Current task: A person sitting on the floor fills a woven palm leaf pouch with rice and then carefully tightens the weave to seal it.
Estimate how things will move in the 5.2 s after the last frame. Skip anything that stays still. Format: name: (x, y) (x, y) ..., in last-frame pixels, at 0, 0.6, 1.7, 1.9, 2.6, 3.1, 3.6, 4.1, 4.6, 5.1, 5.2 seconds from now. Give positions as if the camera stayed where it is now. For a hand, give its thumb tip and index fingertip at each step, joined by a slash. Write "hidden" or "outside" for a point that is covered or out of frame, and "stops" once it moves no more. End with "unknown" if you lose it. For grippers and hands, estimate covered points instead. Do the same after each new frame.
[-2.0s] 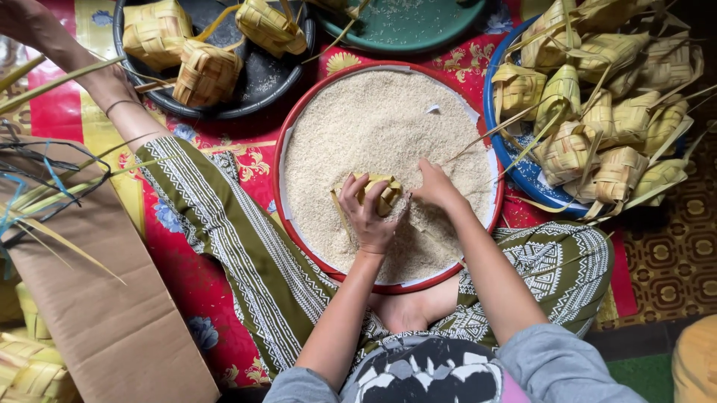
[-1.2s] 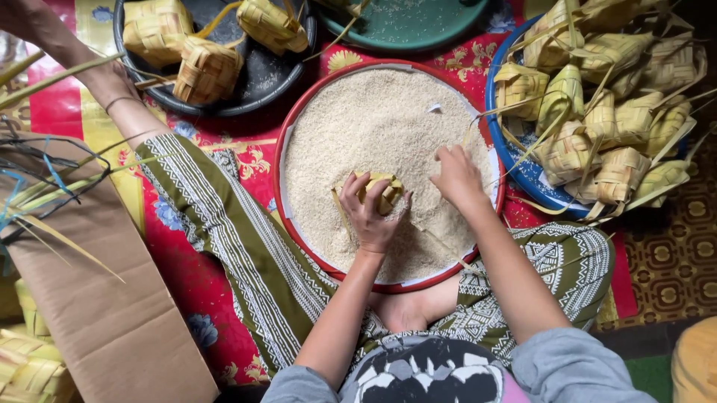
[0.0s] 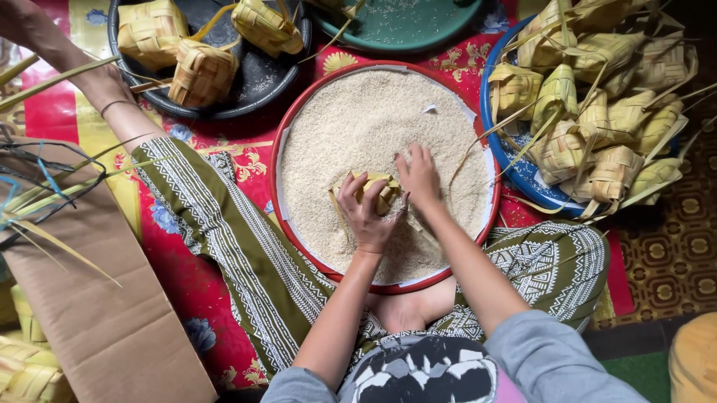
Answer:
right hand: (398, 156)/(404, 155) (389, 146)/(396, 162) (403, 164)/(416, 165) (416, 162)/(419, 168) (405, 175)/(419, 170) (405, 183)/(405, 173) (400, 176)/(411, 168) (420, 175)/(416, 160) (415, 172)/(417, 165) (433, 186)/(441, 183) (421, 190)/(432, 193)

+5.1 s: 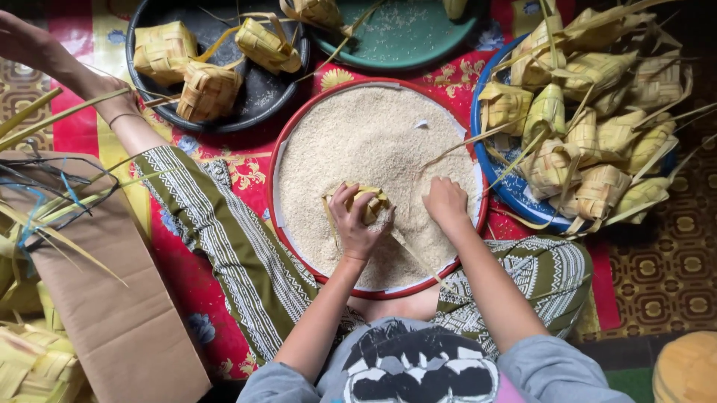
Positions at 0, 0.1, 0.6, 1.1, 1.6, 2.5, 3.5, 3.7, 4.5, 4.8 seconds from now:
right hand: (426, 194)/(434, 191) (413, 198)/(425, 200) (408, 168)/(400, 171) (402, 166)/(394, 175) (415, 169)/(406, 171) (415, 162)/(405, 167) (411, 154)/(405, 168) (401, 147)/(397, 161) (398, 152)/(390, 164) (395, 175)/(400, 162)

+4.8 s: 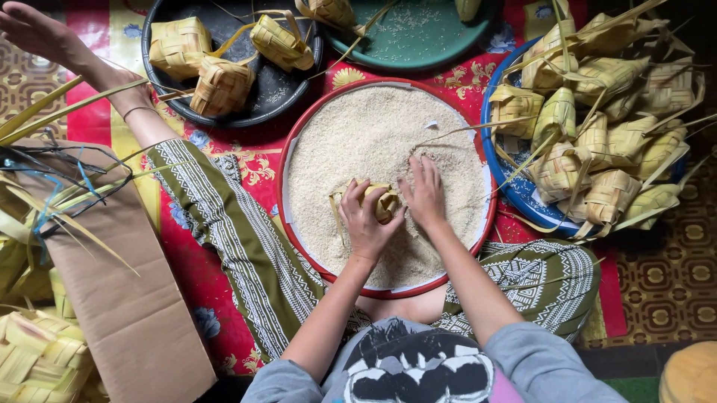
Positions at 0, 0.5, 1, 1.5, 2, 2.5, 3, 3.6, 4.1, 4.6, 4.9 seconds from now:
right hand: (404, 177)/(409, 163) (417, 154)/(411, 168) (410, 190)/(418, 191) (413, 163)/(411, 173) (416, 168)/(416, 170) (407, 165)/(409, 176) (411, 175)/(407, 179) (407, 176)/(414, 163) (409, 157)/(406, 165) (401, 168)/(414, 154) (410, 168)/(408, 166)

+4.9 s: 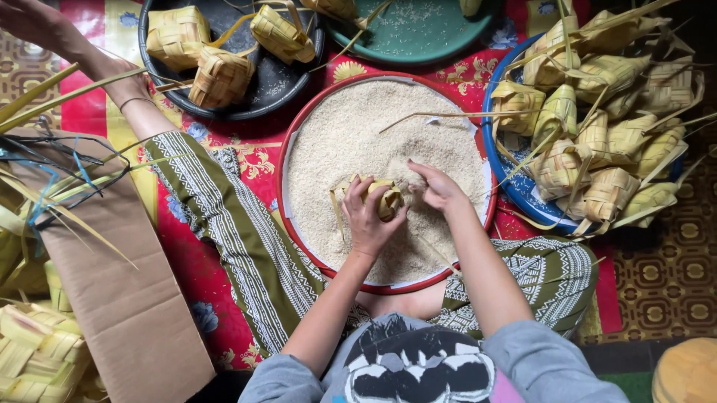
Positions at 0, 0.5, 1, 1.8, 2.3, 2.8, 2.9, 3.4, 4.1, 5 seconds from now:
right hand: (410, 166)/(408, 164) (406, 205)/(421, 187) (402, 188)/(402, 177) (415, 161)/(412, 167) (403, 200)/(420, 190) (404, 186)/(407, 180) (409, 189)/(406, 175) (405, 173)/(418, 168) (411, 188)/(419, 172) (409, 176)/(417, 163)

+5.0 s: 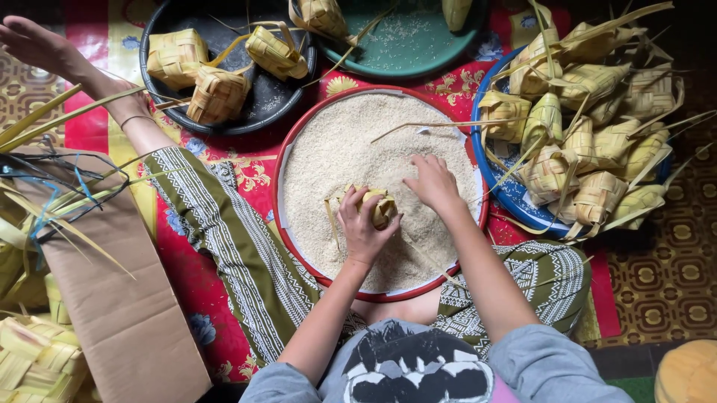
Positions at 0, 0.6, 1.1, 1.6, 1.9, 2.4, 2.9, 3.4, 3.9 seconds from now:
right hand: (403, 182)/(411, 168) (389, 185)/(389, 176) (394, 180)/(406, 178) (393, 196)/(394, 182) (398, 196)/(415, 191) (417, 155)/(406, 163) (397, 170)/(400, 170) (407, 149)/(403, 166) (400, 165)/(400, 178)

